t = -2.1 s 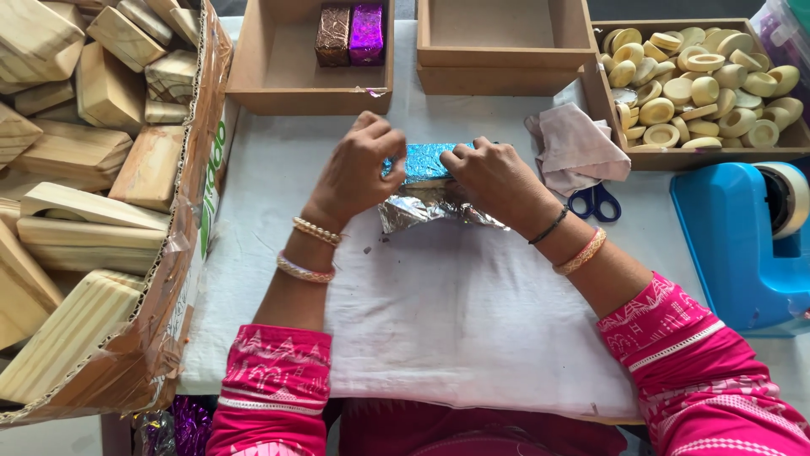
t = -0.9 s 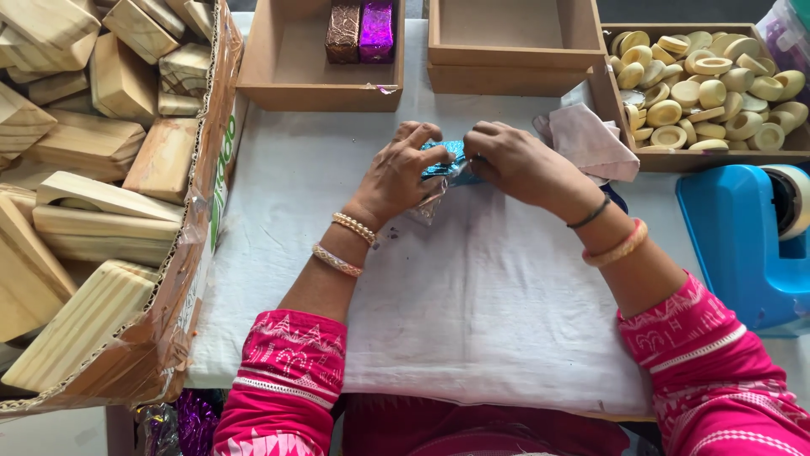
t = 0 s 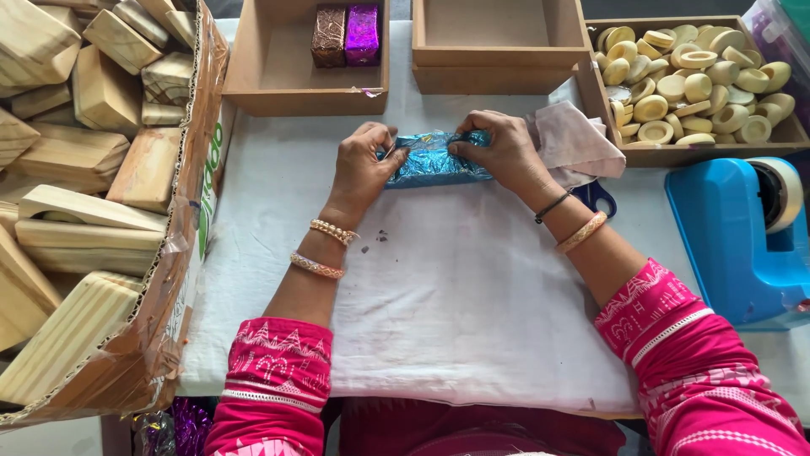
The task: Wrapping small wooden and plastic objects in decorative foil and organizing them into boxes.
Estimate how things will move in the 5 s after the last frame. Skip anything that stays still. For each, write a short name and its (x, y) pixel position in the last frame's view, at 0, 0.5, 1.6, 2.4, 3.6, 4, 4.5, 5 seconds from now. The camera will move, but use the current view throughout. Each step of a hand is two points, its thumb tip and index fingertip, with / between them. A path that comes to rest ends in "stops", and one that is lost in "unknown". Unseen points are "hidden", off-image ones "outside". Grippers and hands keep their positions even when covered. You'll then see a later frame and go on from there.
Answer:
left hand: (406, 149)/(390, 149) (398, 141)/(383, 148) (440, 162)/(433, 156) (440, 165)/(423, 151) (428, 176)/(424, 135) (423, 173)/(419, 128) (442, 172)/(423, 140) (434, 148)/(414, 141)
right hand: (451, 149)/(461, 135) (450, 145)/(448, 134) (470, 132)/(468, 119) (439, 155)/(432, 143) (438, 184)/(437, 146) (459, 198)/(449, 141) (447, 176)/(451, 140) (446, 152)/(464, 142)

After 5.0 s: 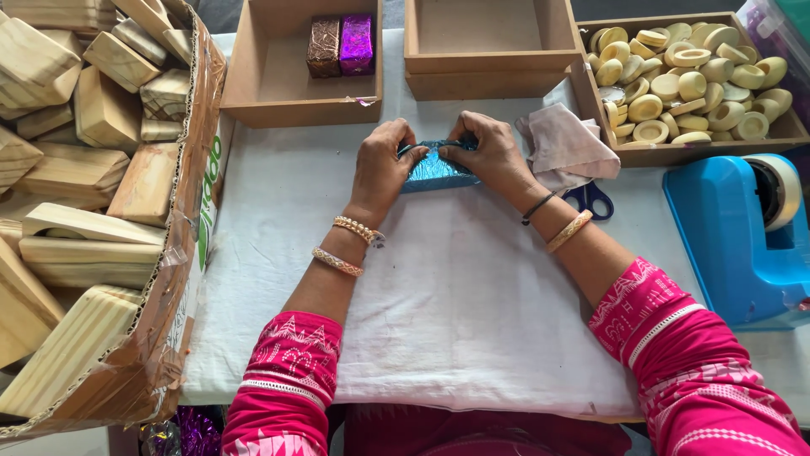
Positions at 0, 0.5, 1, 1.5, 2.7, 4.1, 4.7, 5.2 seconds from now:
strip of clear tape: hidden hidden hidden hidden (805, 218) (520, 175) (432, 144) (429, 138)
left hand: (428, 150)/(407, 144) (401, 133)/(387, 134) (427, 159)/(427, 147) (431, 159)/(427, 153) (423, 157)/(422, 145) (439, 171)/(421, 143) stops
right hand: (440, 153)/(458, 143) (437, 148)/(455, 143) (438, 150)/(456, 142) (479, 127)/(500, 125) outside (524, 189)/(529, 179) (428, 154)/(435, 144) (436, 159)/(432, 139)

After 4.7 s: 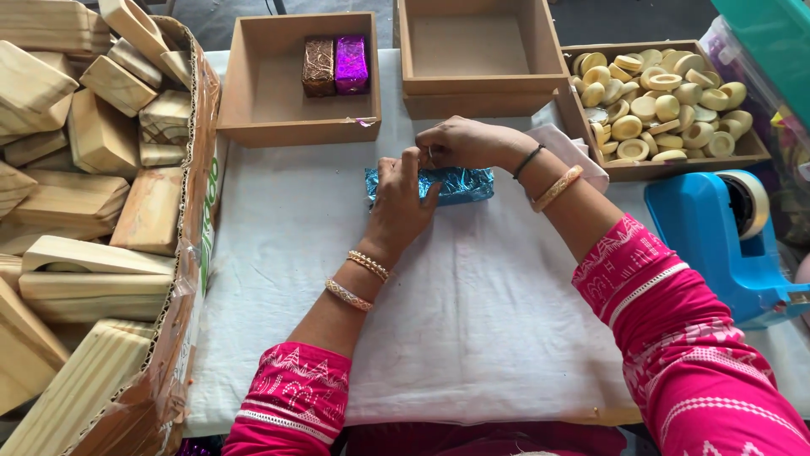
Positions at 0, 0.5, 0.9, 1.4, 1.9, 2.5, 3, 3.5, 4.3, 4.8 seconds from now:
strip of clear tape: (429, 156) (425, 150) (426, 156) (428, 154) (429, 152) (448, 131) (431, 159) (427, 147) (427, 154) hidden
left hand: (440, 185)/(423, 155) (439, 186)/(423, 154) (441, 186)/(425, 154) (441, 186)/(428, 160) (441, 185)/(433, 167) (442, 184)/(434, 172) (444, 185)/(433, 167) (444, 185)/(425, 162) (442, 187)/(423, 163) (435, 185)/(422, 146)
right hand: (425, 166)/(433, 156) (432, 170)/(427, 151) (428, 160)/(426, 163) (430, 161)/(432, 164) (432, 159)/(433, 160) (448, 129)/(448, 126) (430, 158)/(434, 153) (429, 161)/(425, 145) (426, 166)/(426, 151) (435, 174)/(428, 165)

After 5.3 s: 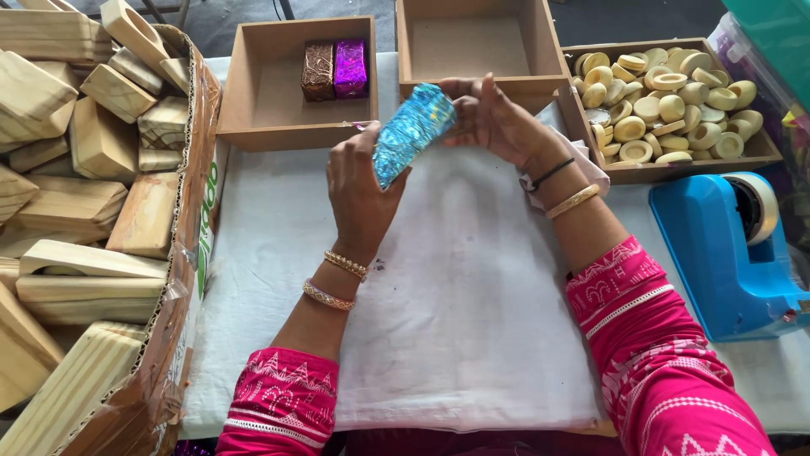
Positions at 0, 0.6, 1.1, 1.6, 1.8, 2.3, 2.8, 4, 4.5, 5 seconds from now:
block wrapped in blue foil: (413, 134) (411, 144) (402, 165) (400, 165) (399, 163) (399, 166) (399, 168) (408, 164) stops
left hand: (410, 166)/(374, 124) (419, 162)/(385, 120) (404, 152)/(391, 139) (393, 143)/(384, 135) (390, 142)/(383, 137) (391, 142)/(382, 136) (386, 142)/(381, 137) (399, 155)/(396, 145) (412, 165)/(409, 145) (408, 161)/(395, 141)
right hand: (486, 74)/(438, 88) (422, 164)/(412, 118) (418, 164)/(403, 130) (404, 147)/(411, 125) (396, 149)/(407, 124) (400, 134)/(410, 97) (389, 159)/(388, 134) (405, 148)/(399, 117) (402, 136)/(402, 128) (412, 151)/(404, 143)

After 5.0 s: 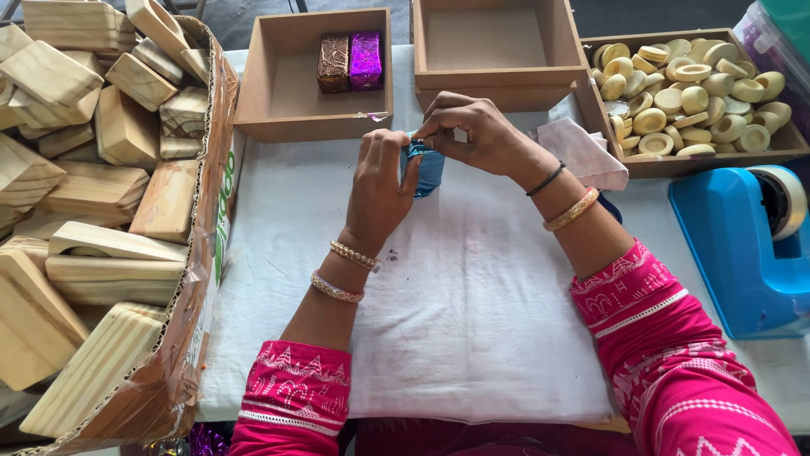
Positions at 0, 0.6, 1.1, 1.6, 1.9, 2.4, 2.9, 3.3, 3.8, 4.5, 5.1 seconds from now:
strip of clear tape: hidden hidden hidden hidden (806, 250) (809, 239) (799, 288) (792, 320) (522, 181) (425, 135) (431, 146)
left hand: (420, 157)/(407, 137) (412, 153)/(416, 137) (414, 154)/(421, 142) (400, 156)/(414, 143) (402, 156)/(415, 139) (401, 149)/(407, 144) (403, 156)/(412, 145) (412, 160)/(418, 151) (413, 164)/(417, 160) (417, 161)/(416, 159) (413, 159)/(410, 161)
right hand: (425, 147)/(417, 139) (428, 157)/(429, 144) (566, 144)/(577, 130) outside outside outside outside (797, 328)/(804, 345) (521, 195)/(541, 180) (420, 143)/(429, 131) (428, 157)/(431, 137)

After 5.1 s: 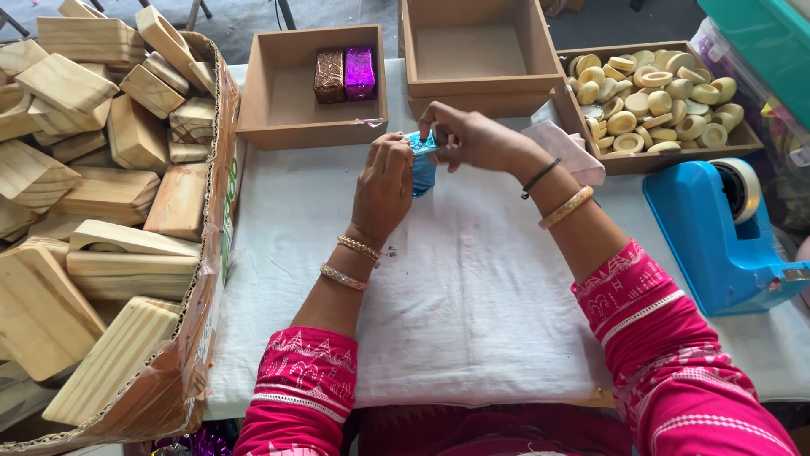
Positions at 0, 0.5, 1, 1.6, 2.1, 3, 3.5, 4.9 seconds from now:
block wrapped in blue foil: (421, 163) (415, 159) (425, 131) (431, 158) (432, 161) stops
left hand: (410, 155)/(408, 157) (423, 157)/(410, 128) (402, 156)/(385, 127) (436, 169)/(422, 148) (438, 170)/(427, 145) (441, 166)/(428, 139) (430, 149)/(428, 145) (434, 149)/(425, 146)
right hand: (424, 155)/(426, 136) (430, 172)/(427, 129) (439, 148)/(449, 87) (444, 179)/(426, 128) (438, 156)/(444, 135) (440, 175)/(439, 114) (437, 156)/(440, 114) (446, 120)/(463, 96)

